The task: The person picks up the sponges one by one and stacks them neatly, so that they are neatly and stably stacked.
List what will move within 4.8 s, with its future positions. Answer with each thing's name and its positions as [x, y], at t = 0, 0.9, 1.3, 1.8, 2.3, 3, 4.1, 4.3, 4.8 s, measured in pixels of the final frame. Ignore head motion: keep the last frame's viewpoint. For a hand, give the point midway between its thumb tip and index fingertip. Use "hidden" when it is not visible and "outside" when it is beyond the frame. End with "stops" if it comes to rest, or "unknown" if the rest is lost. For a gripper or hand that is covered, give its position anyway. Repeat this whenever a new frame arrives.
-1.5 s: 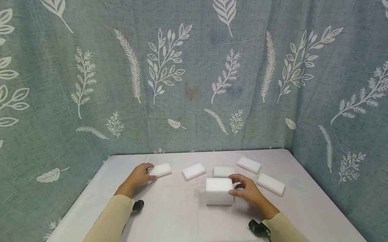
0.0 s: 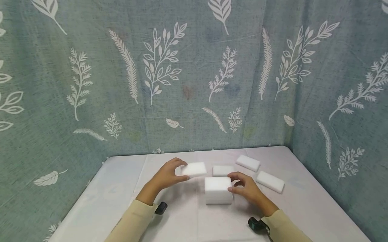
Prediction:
white rectangular sponge: [193, 169] [212, 177] [215, 179] stops
left hand: [182, 171] [199, 177] [203, 179] [205, 180] [205, 181] [205, 182] [187, 173] [183, 172] [181, 170]

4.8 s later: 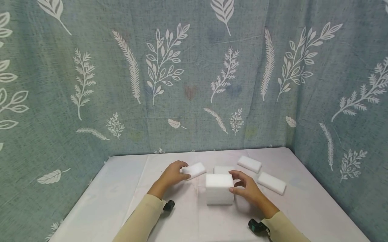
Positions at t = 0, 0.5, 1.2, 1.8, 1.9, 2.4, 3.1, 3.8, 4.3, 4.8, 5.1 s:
white rectangular sponge: [195, 171] [195, 171] [195, 168] [197, 167] [198, 166] [200, 164] [204, 166] [207, 166] [216, 174] [219, 176] [220, 178]
left hand: [182, 170] [182, 173] [182, 171] [184, 169] [184, 169] [186, 167] [190, 169] [193, 168] [201, 175] [203, 177] [204, 178]

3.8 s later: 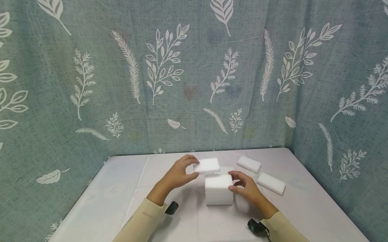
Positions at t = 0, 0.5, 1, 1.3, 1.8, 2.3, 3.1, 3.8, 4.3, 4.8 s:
white rectangular sponge: [206, 166] [216, 174] [218, 176] [219, 177] [218, 181] stops
white rectangular sponge: [226, 171] [226, 171] [226, 171] [226, 171] [226, 171] [224, 169] [225, 167] [226, 159] [224, 162] [221, 168]
left hand: [192, 168] [200, 175] [203, 177] [203, 178] [204, 179] [204, 177] [203, 177] stops
right hand: [221, 179] [221, 179] [221, 179] [221, 179] [229, 169] [222, 169] [223, 168] [222, 160] [221, 163] [219, 169]

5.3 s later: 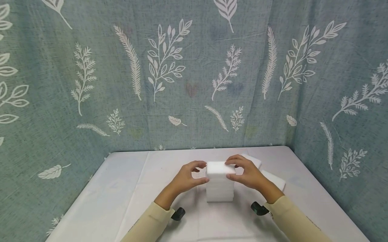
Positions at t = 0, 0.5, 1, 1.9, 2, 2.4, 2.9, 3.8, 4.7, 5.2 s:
white rectangular sponge: [274, 180] [274, 180] [274, 180] [274, 180] [274, 180] [265, 177] [267, 178] [256, 164] [233, 164] [223, 166]
right hand: [218, 169] [217, 171] [220, 171] [250, 175] [253, 175] [260, 178] [262, 180] [248, 165] [224, 165] [215, 168]

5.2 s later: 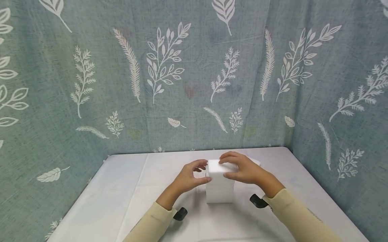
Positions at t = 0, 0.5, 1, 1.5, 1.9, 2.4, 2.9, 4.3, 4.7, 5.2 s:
white rectangular sponge: [255, 162] [255, 162] [255, 162] [255, 162] [255, 162] [248, 160] [247, 161] [246, 155] [243, 151] [236, 148]
right hand: [214, 169] [211, 170] [211, 170] [225, 157] [237, 157] [244, 162] [246, 165] [243, 159] [239, 156] [233, 154]

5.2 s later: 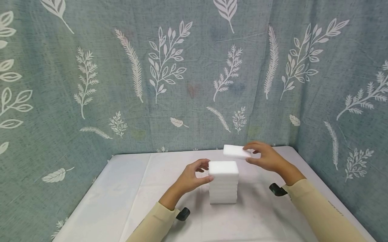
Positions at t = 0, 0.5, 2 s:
white rectangular sponge: [237, 152] [231, 155] [223, 165]
right hand: [236, 154] [231, 157] [224, 166]

